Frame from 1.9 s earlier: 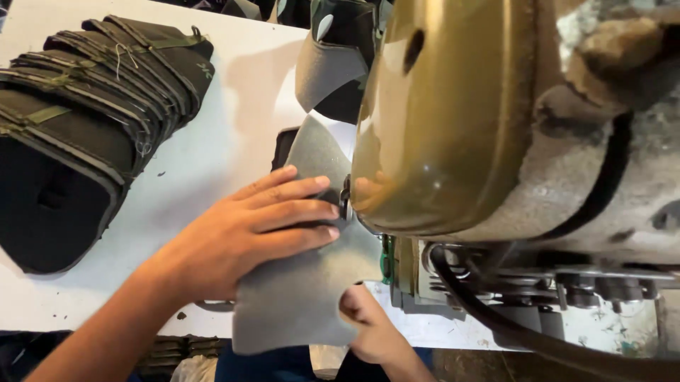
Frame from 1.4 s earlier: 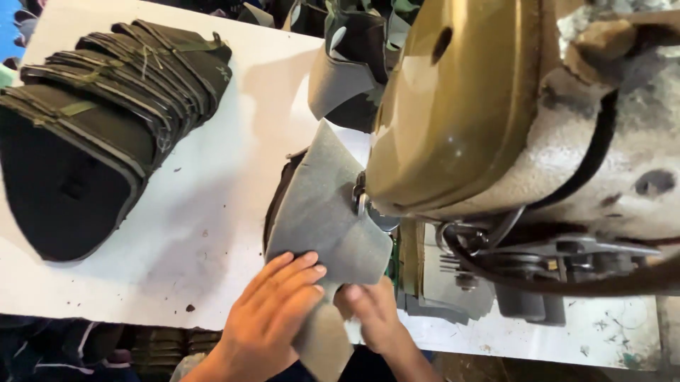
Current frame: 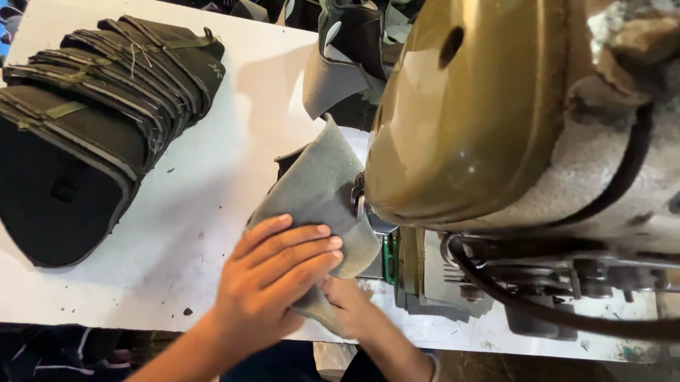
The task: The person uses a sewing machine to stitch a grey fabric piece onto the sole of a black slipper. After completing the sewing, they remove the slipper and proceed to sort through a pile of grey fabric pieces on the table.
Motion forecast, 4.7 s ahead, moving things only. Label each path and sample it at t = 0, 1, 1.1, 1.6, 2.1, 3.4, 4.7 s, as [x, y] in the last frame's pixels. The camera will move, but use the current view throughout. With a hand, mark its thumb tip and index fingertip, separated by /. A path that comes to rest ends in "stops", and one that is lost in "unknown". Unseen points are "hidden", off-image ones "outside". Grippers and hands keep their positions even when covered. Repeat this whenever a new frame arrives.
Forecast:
black slipper upper with grey lining: [317, 212] [309, 197] [305, 193] [309, 182] [309, 230] [326, 209] [297, 179]
left hand: [318, 275]/[332, 251] [317, 267]/[336, 233] [319, 267]/[336, 233] [330, 246]/[344, 206] [323, 291]/[336, 266] [353, 267]/[365, 240] [322, 221]/[332, 194]
right hand: [305, 301]/[294, 280] [325, 288]/[307, 264] [330, 292]/[312, 264] [335, 272]/[321, 251] [343, 275]/[353, 243] [358, 259]/[363, 235] [307, 239]/[293, 250]

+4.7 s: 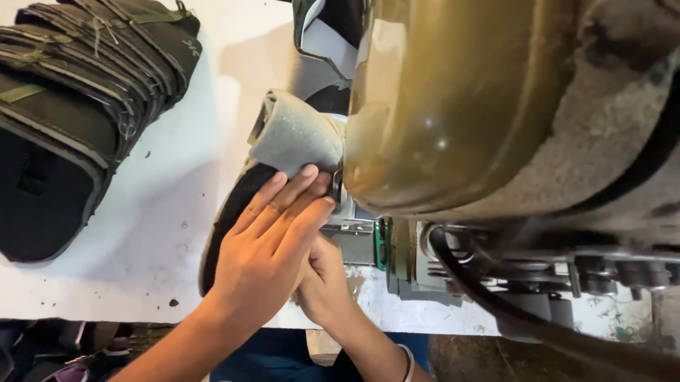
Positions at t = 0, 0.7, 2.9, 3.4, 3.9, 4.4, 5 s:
black slipper upper with grey lining: [282, 180] [274, 183] [245, 327] [254, 256] [305, 95] [277, 131] [277, 131]
flat grey fabric piece: hidden hidden [456, 266] [456, 266] [456, 266] [456, 266] [327, 332]
left hand: [309, 228]/[320, 199] [311, 230]/[317, 197] [338, 234]/[316, 176] [301, 233]/[344, 166] [310, 143]/[298, 91] [285, 327]/[266, 295] [304, 366]/[302, 326]

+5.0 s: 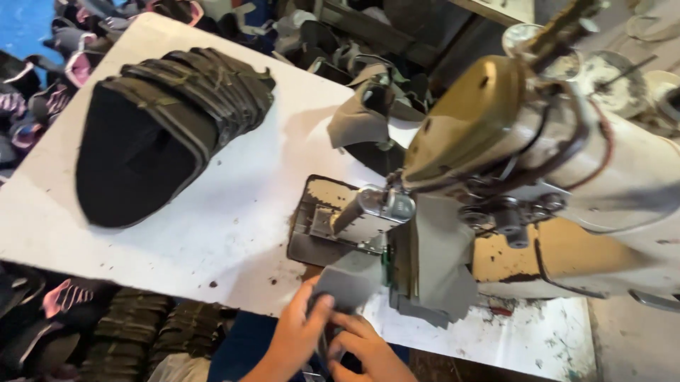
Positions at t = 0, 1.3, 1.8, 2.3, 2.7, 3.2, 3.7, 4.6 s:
stack of black and olive slipper uppers: [170, 127] [178, 147] [100, 244] stops
flat grey fabric piece: [345, 292] hidden hidden [372, 303] [352, 303] [347, 310] stops
left hand: [332, 304]/[330, 281] [191, 150]/[158, 132] [221, 220]/[201, 202] [261, 279]/[257, 267] [269, 279]/[264, 267] [244, 271]/[248, 257] [220, 271]/[232, 257] [226, 280]/[214, 266]

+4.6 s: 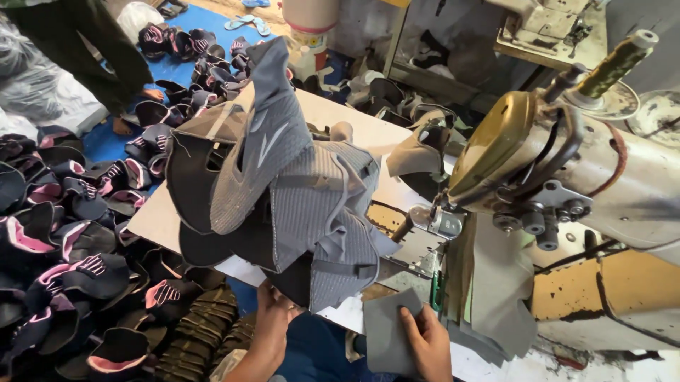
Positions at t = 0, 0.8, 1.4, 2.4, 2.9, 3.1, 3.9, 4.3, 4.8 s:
flat grey fabric piece: [393, 332] [398, 329] [392, 327] [389, 325] [464, 348] [520, 311] [516, 287] stops
grey ribbed slipper upper with black inside: [324, 271] [324, 271] [324, 271] [324, 271] [324, 271] [324, 271] [324, 271] [329, 291] [330, 329]
left hand: [290, 288]/[281, 276] [290, 289]/[281, 275] [289, 293]/[281, 276] [290, 291]/[281, 275] [287, 300]/[271, 279] [284, 299]/[266, 280] [286, 304]/[282, 287] [263, 301]/[259, 288] [331, 347]/[336, 326]
right hand: [404, 312]/[412, 325] [407, 311]/[409, 319] [407, 311]/[407, 315] [404, 307]/[407, 314] [480, 319]/[476, 315] [547, 261]/[561, 252] [451, 277]/[459, 260] [394, 299]/[406, 277] [375, 311]/[385, 297]

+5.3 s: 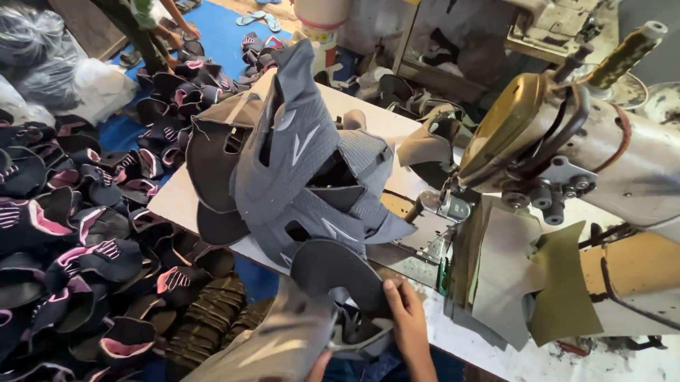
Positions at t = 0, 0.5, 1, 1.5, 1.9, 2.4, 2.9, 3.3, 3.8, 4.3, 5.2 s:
grey ribbed slipper upper with black inside: [340, 297] [323, 323] [367, 339] [365, 353] [332, 296] [336, 320] [341, 348] [332, 353] [351, 363] [354, 367] [354, 372]
grey slipper upper with white logo: [287, 146] [287, 146] [287, 146] [288, 141] [284, 118] [295, 270] [312, 313] [320, 304] [348, 306] [353, 302] [354, 358]
grey slipper upper with white logo: [306, 228] [306, 228] [306, 228] [306, 228] [306, 228] [306, 228] [306, 228] [306, 228] [270, 271] [277, 308] [354, 293]
left hand: outside/[334, 370] [372, 368]/[356, 337] [356, 336]/[352, 328] [292, 190]/[259, 148] [261, 156]/[240, 126] [210, 274]/[240, 247] [316, 298]/[328, 287] [368, 275]/[375, 256] [342, 265]/[341, 238] [308, 295]/[294, 243] [323, 366]/[341, 356]
right hand: [387, 285]/[381, 290] [369, 327]/[370, 311] [406, 361]/[403, 333] [409, 363]/[406, 339] [374, 312]/[376, 294] [372, 308]/[372, 293] [371, 311]/[367, 309] [355, 328]/[368, 292] [388, 334]/[389, 317] [396, 325]/[393, 315] [390, 330]/[387, 310]

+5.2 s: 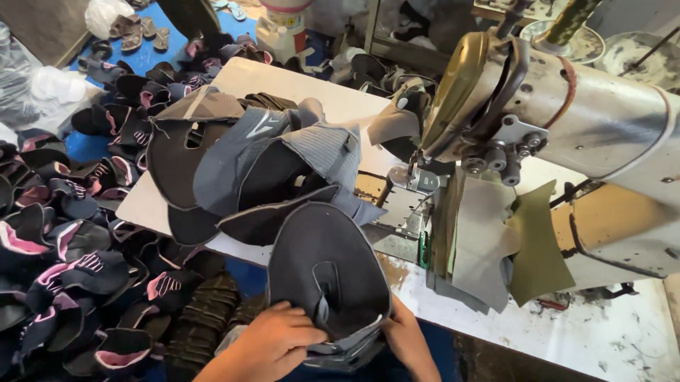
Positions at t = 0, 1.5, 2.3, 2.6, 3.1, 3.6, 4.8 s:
grey ribbed slipper upper with black inside: [340, 355] [375, 323] [341, 351] [344, 349] [352, 347] [362, 359] [351, 361]
grey slipper upper with white logo: [338, 342] hidden [341, 341] [345, 339] [353, 344] [362, 350] [351, 351]
grey slipper upper with white logo: [327, 278] [355, 259] [359, 230] [349, 322] [355, 329] [360, 336] [354, 335]
grey ribbed slipper upper with black inside: [287, 215] [297, 281] [307, 260] [322, 261] [339, 274] [353, 279] [362, 329]
grey ribbed slipper upper with black inside: [301, 168] [301, 168] [301, 168] [301, 168] [301, 168] [301, 168] [344, 251]
left hand: [304, 352]/[321, 340] [321, 300]/[337, 279] [344, 307]/[330, 284] [340, 327]/[344, 284] [349, 342]/[359, 321] [354, 337]/[352, 309] [363, 321]/[372, 307]
right hand: [374, 312]/[371, 294] [378, 318]/[384, 293] [368, 313]/[373, 287] [387, 306]/[382, 285] [352, 265]/[381, 270] [361, 294]/[380, 266] [422, 276]/[398, 260]

